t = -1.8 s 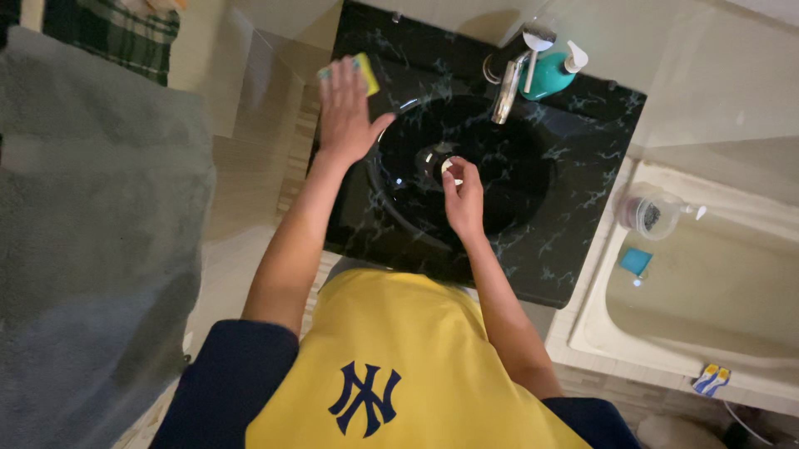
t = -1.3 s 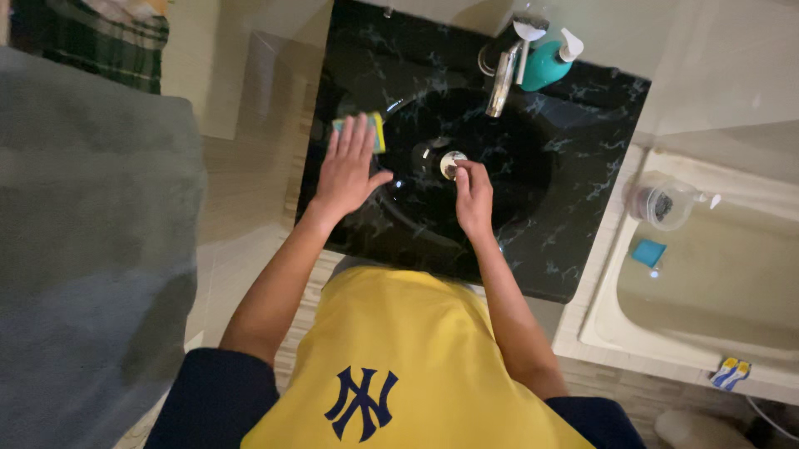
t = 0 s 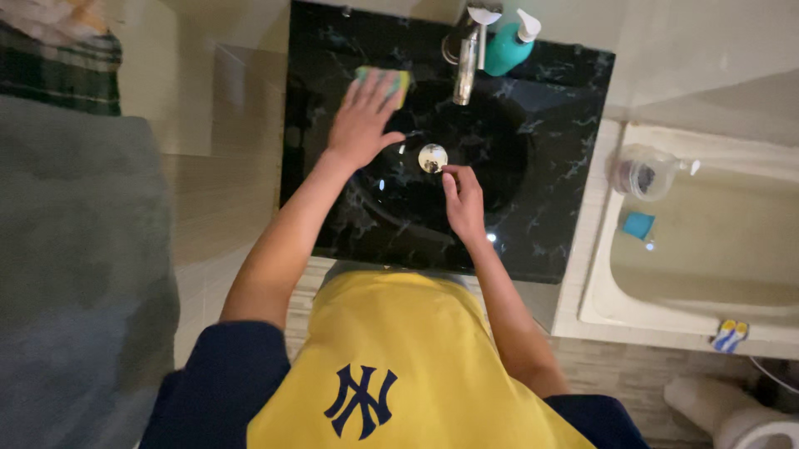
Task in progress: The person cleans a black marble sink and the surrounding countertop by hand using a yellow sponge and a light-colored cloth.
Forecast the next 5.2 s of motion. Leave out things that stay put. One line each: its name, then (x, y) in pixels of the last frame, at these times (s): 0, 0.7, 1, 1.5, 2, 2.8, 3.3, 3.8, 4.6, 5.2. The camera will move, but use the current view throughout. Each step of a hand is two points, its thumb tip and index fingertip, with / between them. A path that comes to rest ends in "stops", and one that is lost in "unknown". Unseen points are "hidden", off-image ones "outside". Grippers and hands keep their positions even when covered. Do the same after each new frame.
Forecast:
yellow and green sponge: (382, 87) (416, 40) (342, 42) (362, 58) (323, 41) (329, 124) (337, 89) (351, 144) (363, 149) (320, 181)
left hand: (401, 138)/(396, 85) (450, 90)/(430, 34) (387, 85)/(350, 31) (403, 98)/(364, 40) (373, 84)/(331, 30) (371, 166)/(337, 115) (378, 129)/(346, 79) (383, 192)/(364, 143) (386, 195)/(370, 146) (361, 224)/(324, 176)
right hand: (447, 174)/(445, 169) (444, 182)/(450, 167) (445, 174)/(449, 158) (428, 178)/(432, 161) (414, 181)/(418, 164) (403, 191)/(405, 178) (401, 190)/(403, 178) (405, 198)/(408, 184) stops

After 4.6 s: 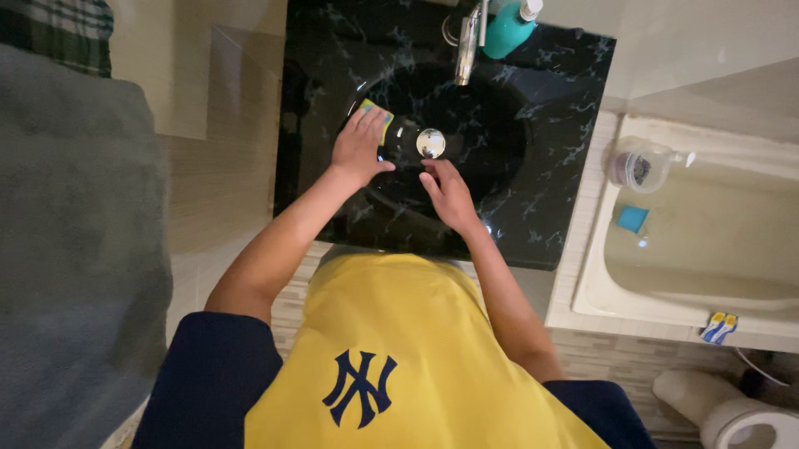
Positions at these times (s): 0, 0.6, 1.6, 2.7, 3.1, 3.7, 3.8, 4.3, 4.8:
yellow and green sponge: (372, 121) (329, 152) (310, 100) (284, 98) (317, 129) (321, 173) (302, 168) (331, 210) (332, 244)
left hand: (396, 170)/(380, 118) (372, 198)/(334, 146) (357, 143)/(321, 98) (251, 187)/(248, 152) (256, 172)/(257, 148) (247, 185)/(246, 161) (247, 187)/(245, 162) (267, 194)/(271, 173) (264, 201)/(272, 180)
right hand: (423, 175)/(426, 161) (422, 173)/(425, 160) (385, 169)/(382, 152) (285, 163)/(273, 112) (318, 185)/(304, 136) (331, 227)/(308, 184) (309, 228)/(288, 183) (339, 259)/(318, 217) (337, 287)/(326, 243)

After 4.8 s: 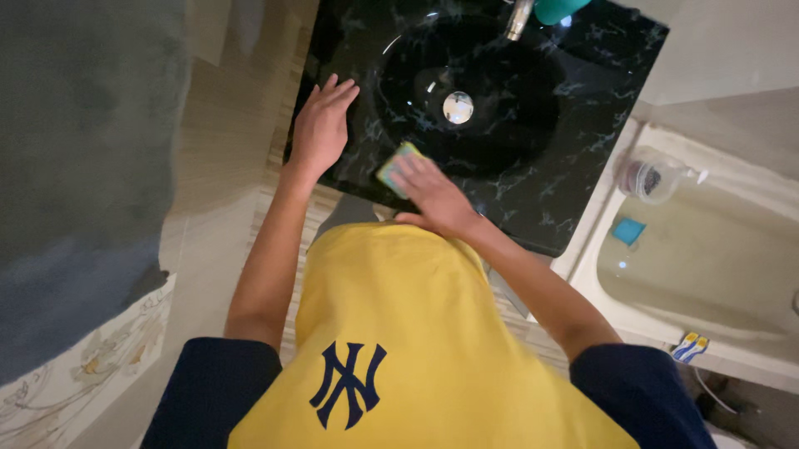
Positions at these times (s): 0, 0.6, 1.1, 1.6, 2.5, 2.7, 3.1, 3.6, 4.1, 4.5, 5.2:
yellow and green sponge: (402, 170) (394, 107) (416, 157) (414, 59) (437, 137) (425, 130) (411, 105) (463, 74) (474, 77) (471, 79) (432, 129)
left hand: (342, 109)/(354, 88) (344, 114)/(355, 96) (345, 114)/(356, 96) (345, 108)/(351, 87) (365, 108)/(371, 88) (364, 109)/(370, 89) (361, 108)/(366, 86) (346, 108)/(349, 83) (364, 110)/(368, 86) (369, 113)/(375, 90) (369, 113)/(374, 90)
right hand: (397, 216)/(396, 167) (368, 136)/(392, 102) (390, 178)/(410, 156) (367, 81)/(414, 48) (405, 157)/(429, 131) (385, 143)/(421, 124) (375, 112)/(414, 100) (451, 28)/(480, 77) (465, 109)/(479, 76) (476, 109)/(470, 88) (414, 143)/(425, 125)

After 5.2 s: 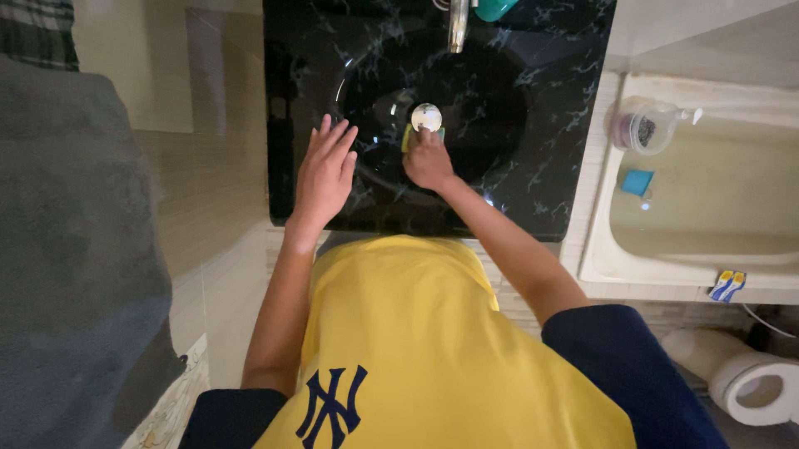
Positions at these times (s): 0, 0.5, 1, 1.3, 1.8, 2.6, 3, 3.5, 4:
yellow and green sponge: (422, 138) (388, 140) (493, 113) (448, 175) (464, 189) (462, 127) (461, 98) (468, 107) (516, 124)
left hand: (354, 151)/(353, 127) (357, 150)/(356, 126) (370, 149)/(372, 127) (376, 150)/(378, 128) (389, 149)/(394, 125) (401, 158)/(405, 133) (401, 161)/(403, 137) (416, 151)/(421, 126) (406, 148)/(415, 124)
right hand: (407, 156)/(413, 136) (377, 157)/(378, 138) (471, 137)/(478, 135) (434, 189)/(445, 172) (445, 201)/(448, 182) (474, 99)/(469, 102) (456, 74)/(453, 101) (457, 110)/(469, 98) (492, 134)/(518, 103)

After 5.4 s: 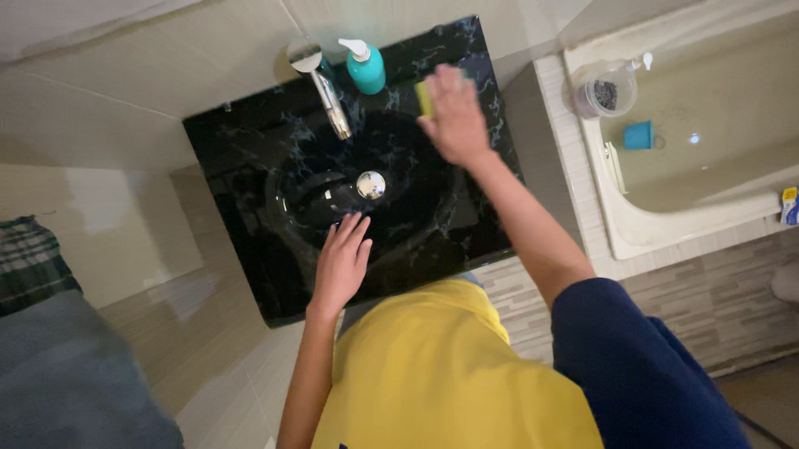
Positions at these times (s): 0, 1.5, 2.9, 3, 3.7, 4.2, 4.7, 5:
yellow and green sponge: (441, 96) (501, 181) (430, 282) (457, 276) (393, 310) (352, 332) (275, 265) (324, 313)
left hand: (369, 239)/(365, 218) (376, 256)/(377, 234) (378, 270)/(369, 249) (373, 273)/(363, 253) (326, 308)/(308, 290) (311, 327)/(294, 310) (304, 315)/(289, 300) (304, 304)/(291, 286)
right hand: (421, 117)/(435, 71) (465, 200)/(507, 167) (442, 311)/(417, 274) (473, 310)/(445, 281) (386, 324)/(366, 323) (398, 332)/(365, 335) (304, 285)/(278, 265) (353, 324)/(330, 319)

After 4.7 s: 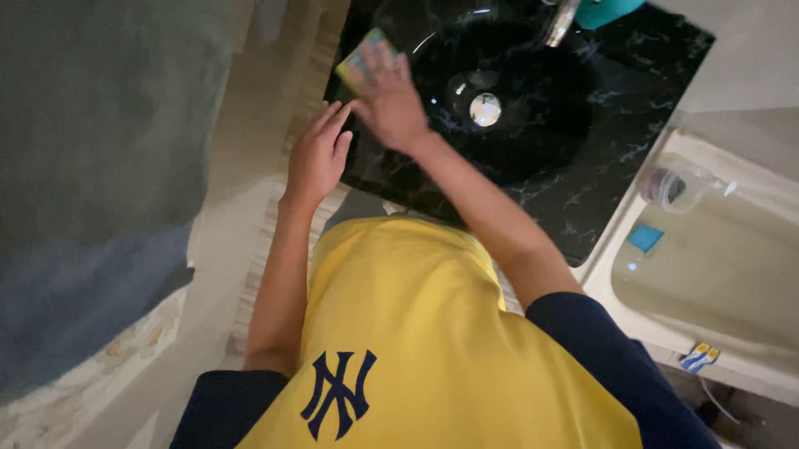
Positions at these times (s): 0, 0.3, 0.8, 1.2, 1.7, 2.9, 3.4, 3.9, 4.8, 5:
yellow and green sponge: (366, 62) (362, 150) (444, 184) (512, 134) (604, 37) (606, 17) stops
cream checked cloth: hidden hidden hidden hidden hidden hidden outside outside (498, 12) (501, 76)
left hand: (347, 133)/(343, 107) (355, 123)/(355, 97) (426, 121)/(433, 97) (527, 135)/(537, 114) (528, 132)/(538, 108) unknown
right hand: (357, 109)/(353, 69) (371, 179)/(355, 158) (478, 182)/(470, 179) (566, 135)/(566, 125) (656, 38)/(669, 29) outside unknown

